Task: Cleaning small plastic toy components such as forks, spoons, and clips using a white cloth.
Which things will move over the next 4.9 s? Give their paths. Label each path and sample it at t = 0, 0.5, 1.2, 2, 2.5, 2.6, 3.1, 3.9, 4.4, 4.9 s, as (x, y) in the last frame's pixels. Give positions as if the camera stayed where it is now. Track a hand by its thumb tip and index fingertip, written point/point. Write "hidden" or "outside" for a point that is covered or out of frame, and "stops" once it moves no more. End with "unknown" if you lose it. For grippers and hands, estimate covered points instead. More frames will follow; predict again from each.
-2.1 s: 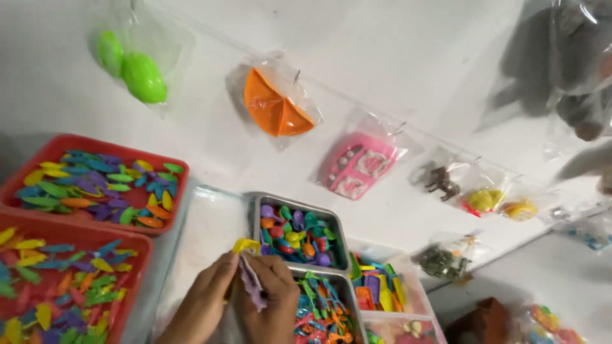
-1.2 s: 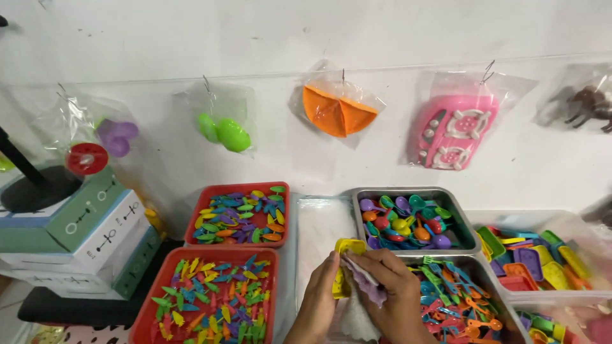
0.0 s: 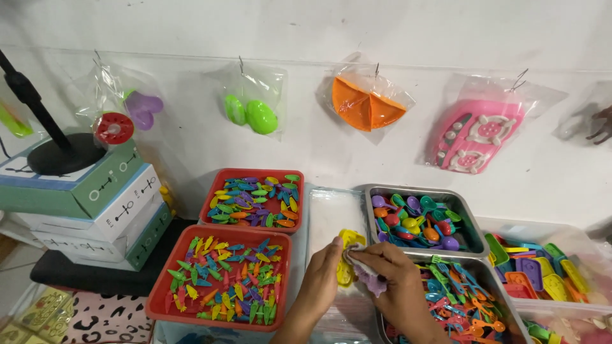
yellow toy stove with purple burners: (347, 255) (350, 258) (347, 258) (353, 250) (352, 245) (350, 246) (339, 248) (345, 246) (345, 246) (340, 244)
white cloth with purple backing: (366, 272) (378, 262) (375, 271) (366, 283) (360, 282) (361, 282) (372, 277) (383, 263) (365, 276) (355, 282)
left hand: (336, 241)/(360, 254) (341, 243)/(360, 250) (336, 245)/(357, 247) (338, 248)/(357, 241) (336, 244)/(360, 230) (337, 245)/(359, 232) (322, 242)/(343, 233) (332, 241)/(348, 220) (330, 241)/(351, 223) (324, 242)/(345, 218)
right hand: (358, 281)/(350, 253) (375, 273)/(370, 241) (371, 275)/(370, 249) (362, 290)/(352, 261) (352, 288)/(346, 263) (355, 290)/(345, 264) (370, 278)/(364, 250) (369, 265)/(373, 240) (368, 284)/(351, 256) (347, 281)/(340, 271)

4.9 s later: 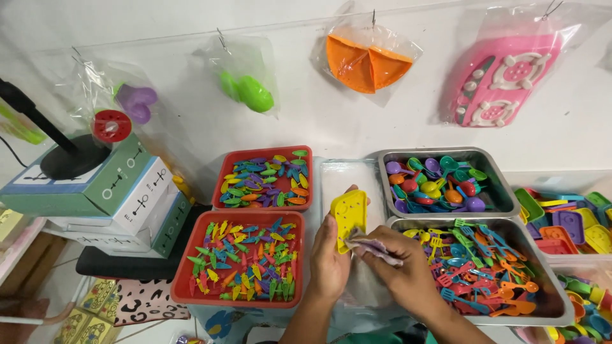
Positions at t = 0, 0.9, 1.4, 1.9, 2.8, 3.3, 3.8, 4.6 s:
yellow toy stove with purple burners: (349, 219) (349, 215) (355, 222) (361, 222) (362, 224) (349, 220) (362, 243) (357, 248)
white cloth with purple backing: (369, 256) (367, 253) (376, 240) (376, 246) (376, 255) (388, 241) (397, 246) (374, 228)
left hand: (331, 219)/(353, 190) (332, 221)/(350, 191) (346, 221)/(362, 196) (343, 220)/(367, 198) (345, 222)/(364, 223) (344, 215)/(355, 193) (369, 234)/(368, 228) (340, 217)/(362, 253)
right hand: (361, 256)/(352, 246) (365, 268)/(350, 239) (376, 253)/(366, 224) (372, 258)/(363, 231) (372, 258)/(364, 232) (390, 223)/(388, 214) (385, 237)/(390, 223) (378, 253)/(358, 213)

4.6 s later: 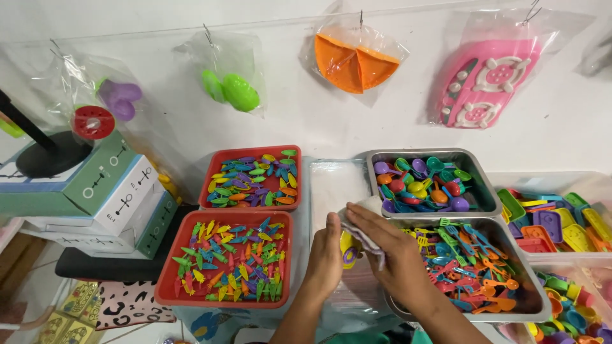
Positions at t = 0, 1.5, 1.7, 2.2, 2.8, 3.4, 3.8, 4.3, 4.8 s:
yellow toy stove with purple burners: (348, 248) (315, 223) (343, 228) (334, 229) stops
white cloth with purple backing: (363, 227) (372, 247) (424, 224) (420, 252) (403, 252) (329, 220) (319, 220) (313, 218) (329, 237)
small yellow toy cup: hidden hidden hidden hidden hidden hidden (574, 287) (531, 242) (336, 218)
left hand: (330, 217)/(352, 253) (313, 207)/(315, 197) (358, 217)/(348, 213) (391, 247)/(382, 202) (384, 239)/(378, 227) (324, 211)/(319, 200) (320, 214)/(308, 199) (303, 213)/(312, 213) (312, 219)/(333, 219)
right hand: (367, 253)/(347, 213) (386, 229)/(374, 217) (448, 205)/(435, 208) (411, 240)/(416, 236) (440, 235)/(448, 211) (563, 291)/(567, 290) (567, 295)/(578, 301) (555, 237)/(527, 226) (333, 234)/(338, 206)

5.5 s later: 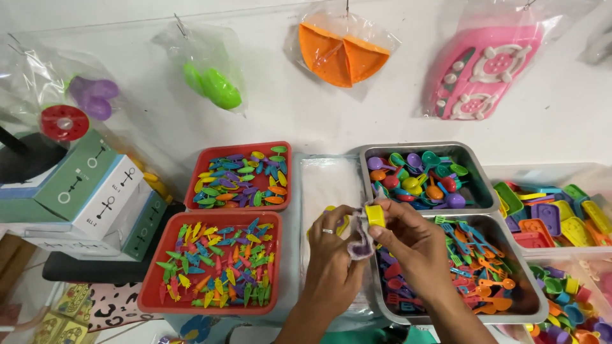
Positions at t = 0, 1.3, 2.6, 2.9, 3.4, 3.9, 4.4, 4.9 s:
white cloth with purple backing: (360, 237) (341, 222) (354, 225) (347, 224) (344, 237) (341, 233) (340, 229) (344, 233)
small yellow toy cup: (375, 216) (362, 215) (370, 214) (359, 217) (359, 227) (347, 239) (349, 235) (354, 236)
left hand: (370, 251)/(377, 236) (321, 223)/(343, 218) (358, 252)/(364, 242) (362, 244)/(357, 222) (340, 232)/(352, 235) (335, 234)/(334, 217) (342, 238)/(335, 217) (348, 229)/(348, 249)
right hand: (373, 233)/(372, 205) (356, 236)/(365, 202) (372, 227)/(378, 204) (367, 230)/(362, 223) (361, 250)/(372, 222) (349, 265)/(344, 224) (344, 256)/(348, 218) (352, 253)/(361, 201)

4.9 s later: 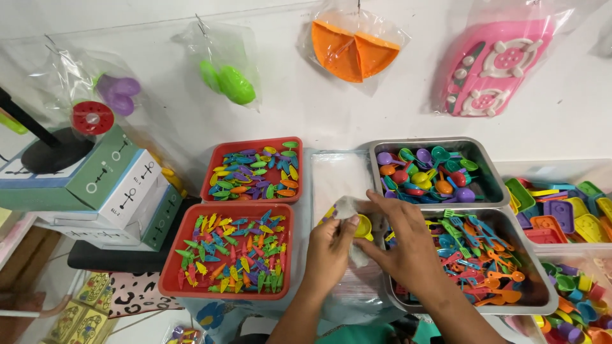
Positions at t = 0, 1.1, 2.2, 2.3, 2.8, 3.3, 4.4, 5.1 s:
yellow toy stove with purple burners: (330, 214) (330, 214) (315, 225) (316, 224) (328, 187) stops
white cloth with purple backing: (352, 225) (349, 225) (274, 196) (272, 199) (292, 195) (292, 194) (316, 194) (347, 213)
small yellow toy cup: (361, 227) (365, 237) hidden hidden (346, 222) (349, 207) (350, 196) (350, 196)
left hand: (356, 221)/(355, 241) (353, 236)/(348, 232) (258, 190)/(268, 189) (255, 189)/(267, 189) (286, 190)/(292, 185) (288, 188)/(293, 180) (306, 188)/(312, 192) (351, 225)/(355, 212)
right hand: (359, 244)/(370, 193) (364, 226)/(364, 224) (324, 241)/(334, 209) (323, 240)/(331, 206) (351, 171)/(360, 155) (351, 216)/(355, 199) (448, 165)/(451, 163) (371, 231)/(364, 223)

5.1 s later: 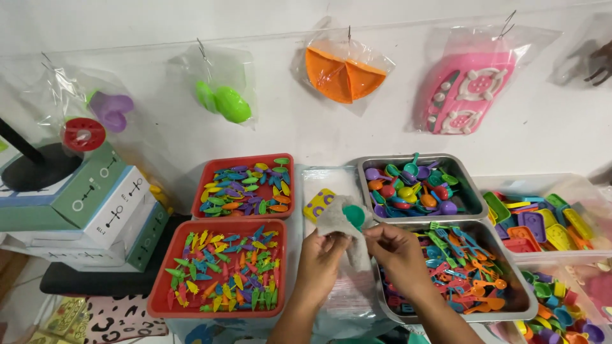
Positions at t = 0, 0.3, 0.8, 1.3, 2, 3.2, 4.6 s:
white cloth with purple backing: (342, 227) (342, 234) (371, 263) (332, 227) (343, 234) (349, 228) (301, 226)
teal toy ladle: (354, 216) (346, 220) (346, 225) (347, 231) (347, 217) (357, 221) (337, 233)
left hand: (347, 240)/(351, 227) (342, 231)/(343, 226) (360, 266)/(362, 258) (335, 229)/(342, 231) (343, 233)/(350, 229) (351, 234)/(361, 237) (305, 205)/(292, 213)
right hand: (366, 245)/(359, 237) (364, 249)/(355, 241) (389, 263)/(385, 257) (359, 261)/(349, 243) (360, 255)/(348, 246) (361, 252)/(353, 260) (357, 233)/(362, 220)

